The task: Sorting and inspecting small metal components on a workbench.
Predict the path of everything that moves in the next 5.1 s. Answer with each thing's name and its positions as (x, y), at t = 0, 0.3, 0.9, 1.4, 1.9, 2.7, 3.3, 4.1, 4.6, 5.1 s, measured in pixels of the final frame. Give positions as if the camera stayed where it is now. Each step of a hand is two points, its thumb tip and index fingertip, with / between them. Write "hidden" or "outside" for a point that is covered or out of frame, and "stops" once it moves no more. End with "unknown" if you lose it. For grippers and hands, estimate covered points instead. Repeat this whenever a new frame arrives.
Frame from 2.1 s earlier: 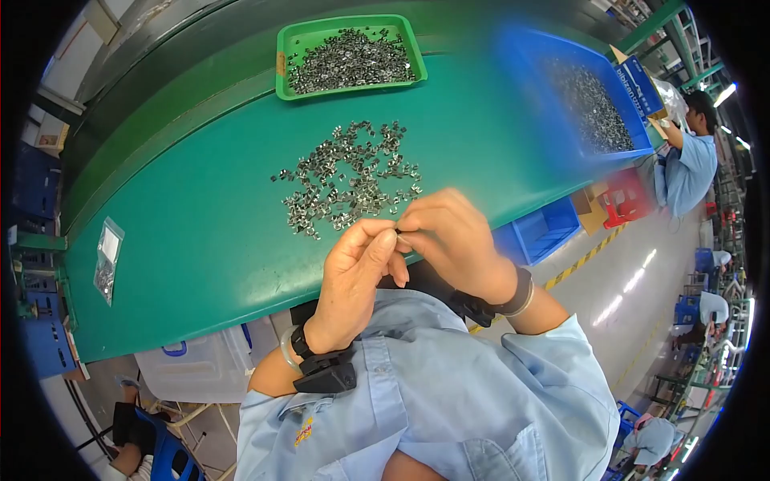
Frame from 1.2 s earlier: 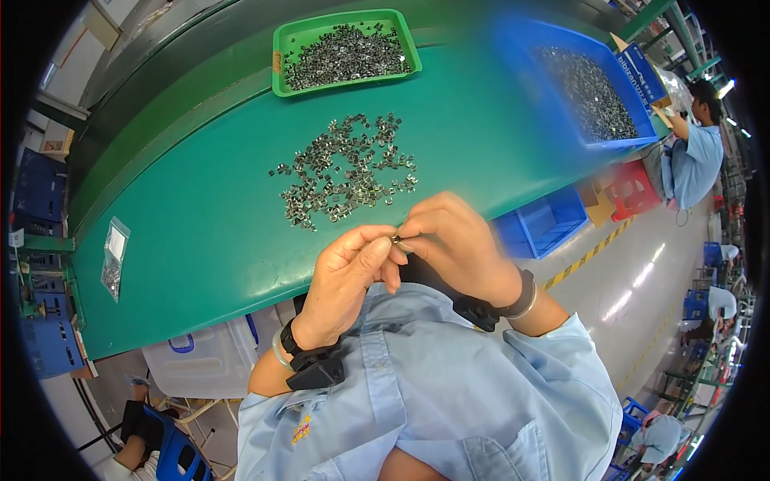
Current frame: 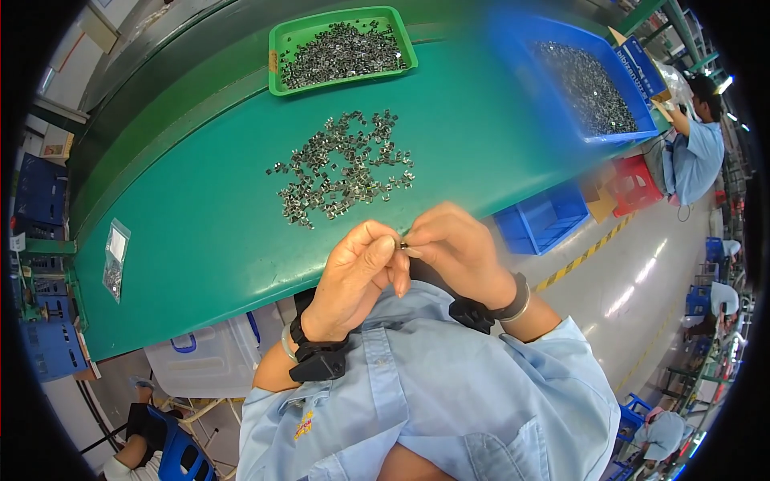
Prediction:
small metal clip: (403, 244) (402, 250) (405, 248) (408, 249) (404, 243) (402, 245) (366, 57) hidden hidden hidden
small metal clip: hidden hidden hidden hidden hidden hidden hidden (426, 110) (430, 117) (389, 218)
left hand: (388, 237)/(394, 246) (383, 243)/(393, 249) (388, 243)/(395, 252) (392, 241)/(398, 250) (390, 243)/(398, 247) (388, 245)/(395, 247) (364, 228)/(378, 222) (358, 241)/(374, 233) (361, 234)/(375, 228) (375, 219)/(389, 216)

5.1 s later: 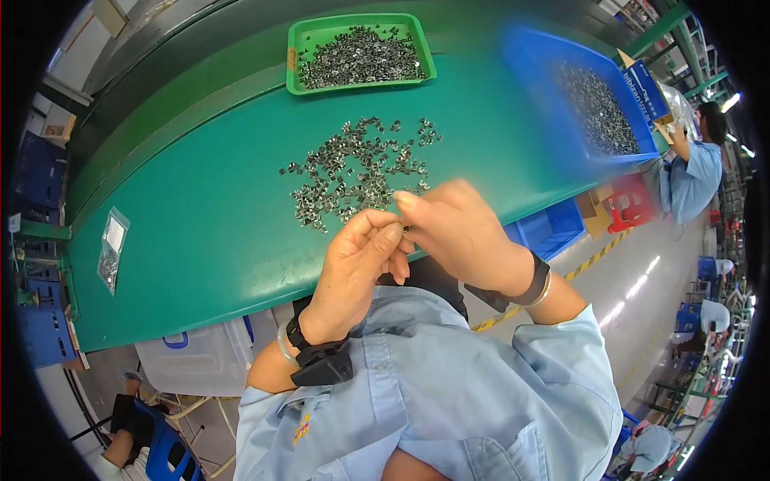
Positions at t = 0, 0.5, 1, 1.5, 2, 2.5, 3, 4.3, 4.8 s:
small metal clip: (405, 227) (406, 240) (406, 244) (409, 254) (414, 253) (411, 263) (414, 260) hidden hidden
small metal clip: hidden hidden hidden hidden hidden hidden hidden (430, 126) (447, 131)
left hand: (392, 228)/(404, 225) (394, 237)/(401, 237) (394, 239)/(404, 242) (397, 247)/(399, 256) (396, 245)/(403, 254) (398, 253)/(403, 259) (400, 250)/(406, 260) (384, 240)/(398, 236) (385, 236)/(399, 234)
right hand: (413, 233)/(396, 195) (419, 245)/(417, 228) (416, 247)/(417, 237) (414, 261)/(417, 247) (417, 257)/(421, 247) (414, 265)/(420, 258) (417, 264)/(423, 258) (439, 124)/(441, 120) (455, 132)/(458, 128)

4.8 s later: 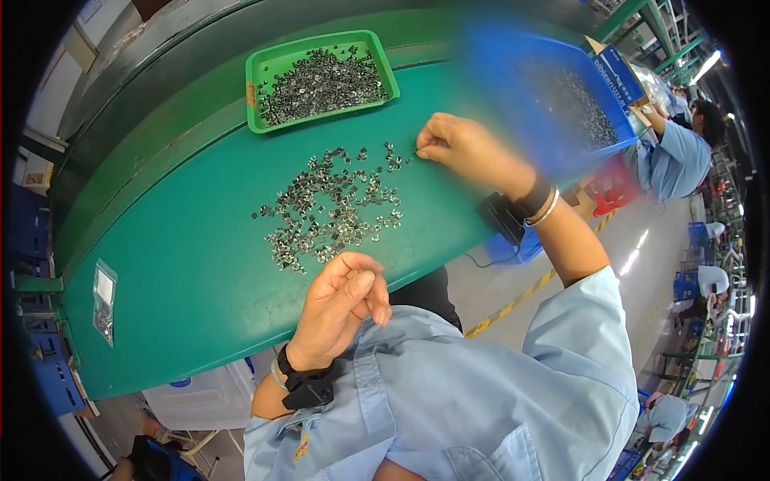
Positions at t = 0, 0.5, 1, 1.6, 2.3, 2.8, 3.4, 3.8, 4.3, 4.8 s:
small metal clip: (416, 150) (408, 161) (392, 234) (379, 265) (369, 267) (376, 274) (378, 277) (382, 284) (385, 290) (389, 287)
left hand: (363, 272)/(377, 268) (363, 272)/(376, 268) (375, 253)/(385, 249) (362, 263)/(378, 262) (353, 266)/(373, 266) (357, 269)/(376, 271) (363, 276)/(373, 277) (367, 280)/(374, 284) (366, 287)/(378, 293) (372, 283)/(378, 290)
right hand: (425, 151)/(427, 146) (420, 164)/(415, 151) (406, 232)/(362, 195) (390, 273)/(376, 251) (382, 272)/(378, 258) (387, 273)/(388, 265) (387, 278)/(387, 270) (388, 286)/(390, 276) (393, 292)/(396, 285) (392, 290)/(396, 284)

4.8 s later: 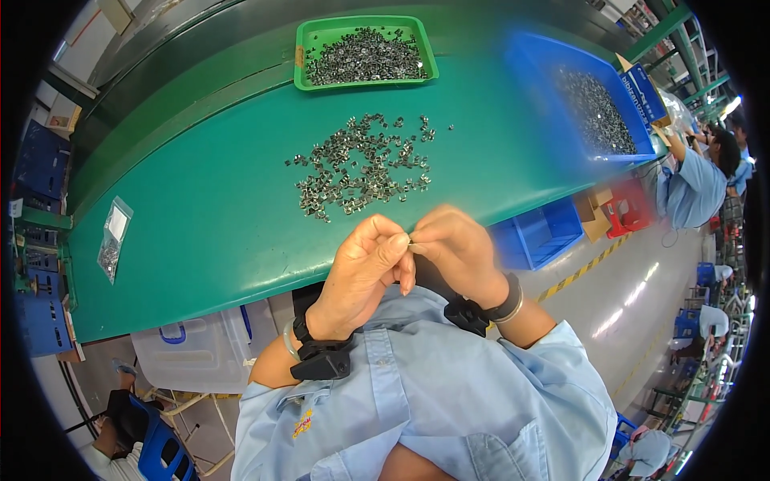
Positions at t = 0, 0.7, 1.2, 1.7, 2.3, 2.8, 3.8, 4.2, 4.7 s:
small metal clip: (410, 242) (410, 114) hidden hidden hidden hidden hidden hidden hidden
small metal clip: (451, 126) (452, 129) (452, 130) (436, 173) (407, 230) (413, 245) (415, 254) (414, 247) (396, 122)
left hand: (395, 233)/(400, 243) (385, 223)/(399, 221) (386, 237)/(400, 235) (396, 219)/(411, 216) (393, 228)/(405, 227) (400, 238)/(406, 246) (400, 243)/(405, 252) (400, 235)/(407, 248) (368, 205)/(381, 205)
right hand: (413, 247)/(418, 239) (413, 117)/(412, 111) (458, 120)/(461, 115) (447, 177)/(448, 166) (419, 236)/(422, 225) (418, 253)/(421, 242) (418, 256)/(423, 249) (418, 252)/(423, 245) (398, 121)/(398, 117)

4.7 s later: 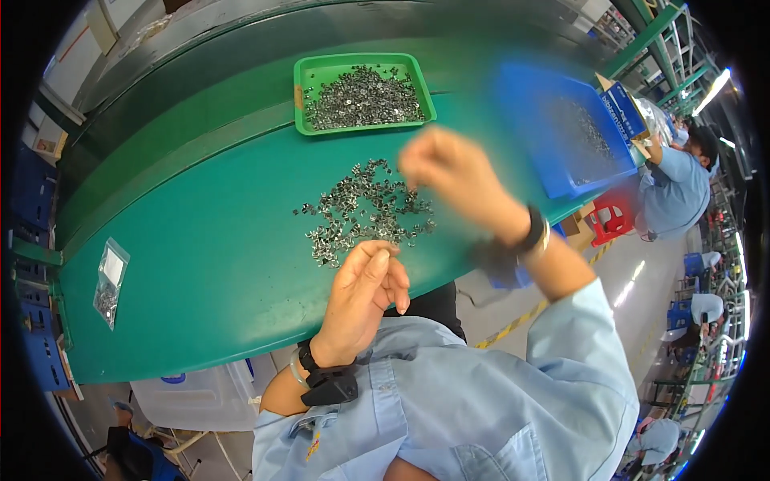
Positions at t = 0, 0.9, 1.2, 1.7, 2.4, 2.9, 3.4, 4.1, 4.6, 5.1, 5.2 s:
small metal clip: hidden (438, 163) (442, 168) (427, 252) (422, 266) (423, 275) (430, 284) (431, 287) (430, 284) (428, 148) (416, 94)
left hand: (383, 255)/(395, 253) (387, 277)/(399, 268) (390, 275)/(403, 266) (412, 258)/(422, 253) (408, 264)/(417, 264) (410, 272)/(419, 274) (416, 279)/(424, 282) (418, 281)/(423, 287) (417, 276)/(422, 284) (388, 260)/(403, 260) (392, 262)/(405, 261)
right hand: (407, 169)/(407, 165) (457, 166)/(452, 158) (450, 173)/(447, 164) (432, 256)/(431, 212) (431, 272)/(437, 261) (430, 279)/(436, 269) (435, 286)/(441, 279) (432, 290)/(438, 286) (431, 287)/(437, 281) (432, 150)/(432, 151) (423, 99)/(421, 97)

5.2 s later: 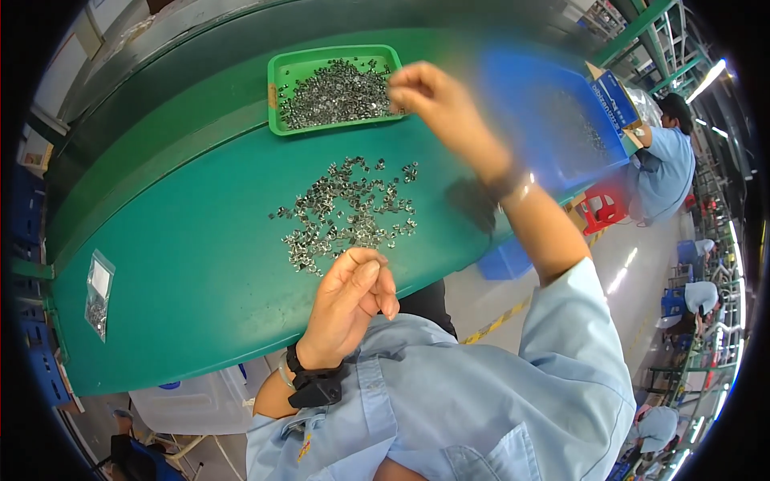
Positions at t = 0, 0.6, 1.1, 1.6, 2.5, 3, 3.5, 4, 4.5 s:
small metal clip: hidden (417, 162) (410, 238) (398, 260) (400, 273) (404, 286) (408, 289) (407, 293) (404, 279)
left hand: (368, 265)/(382, 263) (372, 275)/(384, 271) (384, 259)/(398, 256) (386, 261)/(395, 262) (385, 274)/(396, 273) (393, 279)/(396, 288) (390, 283)/(399, 287) (394, 287)/(397, 292) (391, 281)/(396, 279)
right hand: (395, 93)/(394, 92) (424, 166)/(419, 156) (416, 246)/(410, 208) (408, 265)/(399, 250) (405, 277)/(410, 270) (407, 290)/(412, 279) (409, 293)/(416, 283) (409, 295)/(415, 289) (405, 285)/(414, 277)

